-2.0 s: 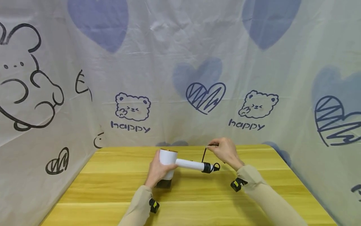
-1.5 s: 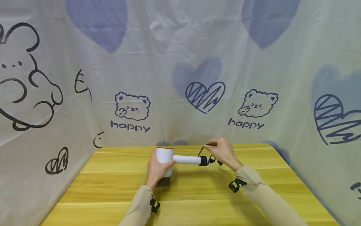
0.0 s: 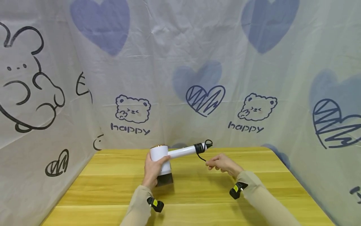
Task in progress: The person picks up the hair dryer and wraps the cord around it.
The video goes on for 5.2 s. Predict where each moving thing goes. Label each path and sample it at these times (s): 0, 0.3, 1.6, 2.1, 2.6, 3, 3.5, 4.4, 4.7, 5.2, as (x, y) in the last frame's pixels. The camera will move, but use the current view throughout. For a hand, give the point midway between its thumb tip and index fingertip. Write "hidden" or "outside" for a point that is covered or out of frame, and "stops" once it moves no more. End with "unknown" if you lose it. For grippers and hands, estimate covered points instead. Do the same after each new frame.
white hair dryer with black cord: (172, 154) (173, 155) (176, 159) (178, 164) (179, 165) (178, 163) (176, 162) (172, 156) stops
left hand: (163, 151) (164, 151) (167, 154) (171, 156) (171, 157) (169, 155) (167, 155) (162, 152) stops
right hand: (204, 162) (203, 163) (211, 155) (205, 154) (206, 149) (205, 143) (204, 144) (199, 153) (199, 156) (199, 163)

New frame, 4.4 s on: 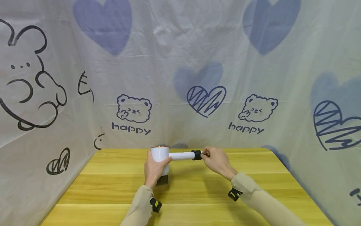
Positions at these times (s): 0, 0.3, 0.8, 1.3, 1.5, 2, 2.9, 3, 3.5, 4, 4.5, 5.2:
white hair dryer with black cord: (172, 156) (171, 155) (172, 155) (173, 157) (174, 157) (172, 157) (177, 161) (178, 163) (179, 164) (179, 165) (178, 161) (180, 158)
left hand: (162, 151) (161, 151) (163, 151) (164, 152) (165, 152) (164, 153) (169, 155) (171, 156) (171, 158) (171, 157) (169, 155) (171, 153)
right hand: (199, 153) (199, 156) (200, 163) (203, 169) (204, 167) (206, 165) (210, 157) (208, 157) (203, 152) (200, 155) (201, 155) (200, 161)

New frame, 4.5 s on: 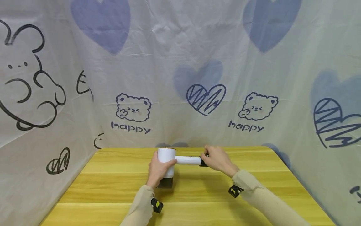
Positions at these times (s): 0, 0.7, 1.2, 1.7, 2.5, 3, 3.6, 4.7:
white hair dryer with black cord: (178, 160) (180, 157) (179, 159) (180, 161) (175, 171) (176, 170) (185, 170) (191, 170)
left hand: (169, 154) (171, 152) (170, 153) (170, 154) (166, 162) (167, 162) (175, 161) (179, 161)
right hand: (201, 154) (200, 160) (198, 160) (195, 162) (193, 166) (194, 158) (200, 159) (201, 161)

